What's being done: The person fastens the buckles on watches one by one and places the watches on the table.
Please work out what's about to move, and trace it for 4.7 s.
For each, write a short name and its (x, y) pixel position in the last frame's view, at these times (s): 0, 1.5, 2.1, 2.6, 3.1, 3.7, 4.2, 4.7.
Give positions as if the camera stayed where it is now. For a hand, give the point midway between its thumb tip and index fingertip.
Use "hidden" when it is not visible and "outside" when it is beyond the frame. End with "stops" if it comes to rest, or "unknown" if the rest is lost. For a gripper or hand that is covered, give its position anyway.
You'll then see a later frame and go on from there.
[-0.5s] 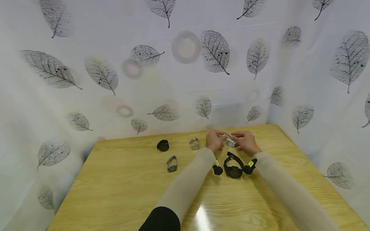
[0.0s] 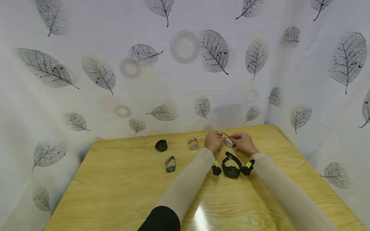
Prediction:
white wristwatch: (228, 141) (228, 142) (231, 137) (229, 138) (229, 137) (226, 140) (224, 143) (220, 144)
left hand: (225, 136) (223, 139) (226, 133) (225, 134) (225, 133) (218, 130) (217, 130) (215, 132)
right hand: (230, 138) (230, 138) (234, 132) (233, 131) (233, 127) (231, 131) (229, 133) (227, 136)

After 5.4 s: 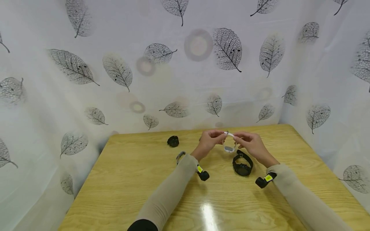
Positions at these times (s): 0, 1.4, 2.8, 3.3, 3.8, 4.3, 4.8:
white wristwatch: (230, 143) (225, 141) (223, 144) (223, 145) (217, 141) stops
right hand: (233, 136) (228, 137) (225, 139) (224, 140) (224, 135) (215, 129) (216, 130)

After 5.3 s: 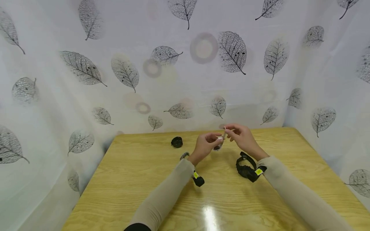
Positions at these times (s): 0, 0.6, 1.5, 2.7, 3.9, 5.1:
right hand: (224, 130) (228, 130) (225, 133) (224, 134) (220, 141) (221, 139)

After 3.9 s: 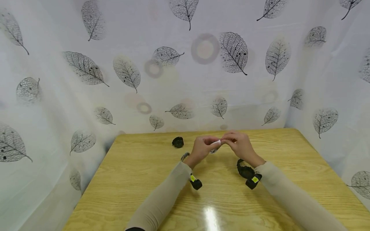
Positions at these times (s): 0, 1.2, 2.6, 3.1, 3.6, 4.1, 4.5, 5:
white wristwatch: (216, 146) (216, 147) (217, 149) (218, 150) (218, 147) (216, 143) (216, 143) (222, 140)
left hand: (221, 142) (219, 142) (219, 142) (219, 142) (217, 138) (213, 134) (214, 135) (218, 139)

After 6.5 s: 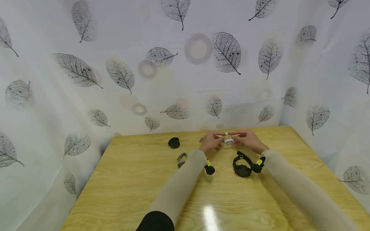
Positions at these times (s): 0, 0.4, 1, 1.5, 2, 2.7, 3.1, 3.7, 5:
left hand: (226, 136) (226, 137) (227, 138) (227, 138) (227, 138) (226, 136) (220, 139) (220, 144) (236, 156)
right hand: (231, 136) (232, 136) (232, 137) (232, 137) (231, 137) (237, 135) (244, 138) (251, 144) (250, 158)

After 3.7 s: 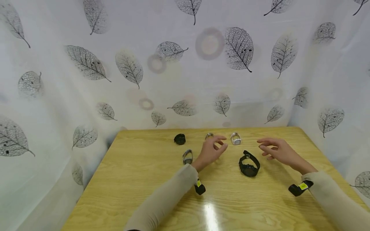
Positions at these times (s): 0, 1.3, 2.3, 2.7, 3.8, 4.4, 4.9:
left hand: (227, 142) (244, 155) (243, 159) (243, 153) (242, 151) stops
right hand: (260, 144) (257, 158) (256, 160) (257, 151) (257, 147) (257, 148) (255, 151)

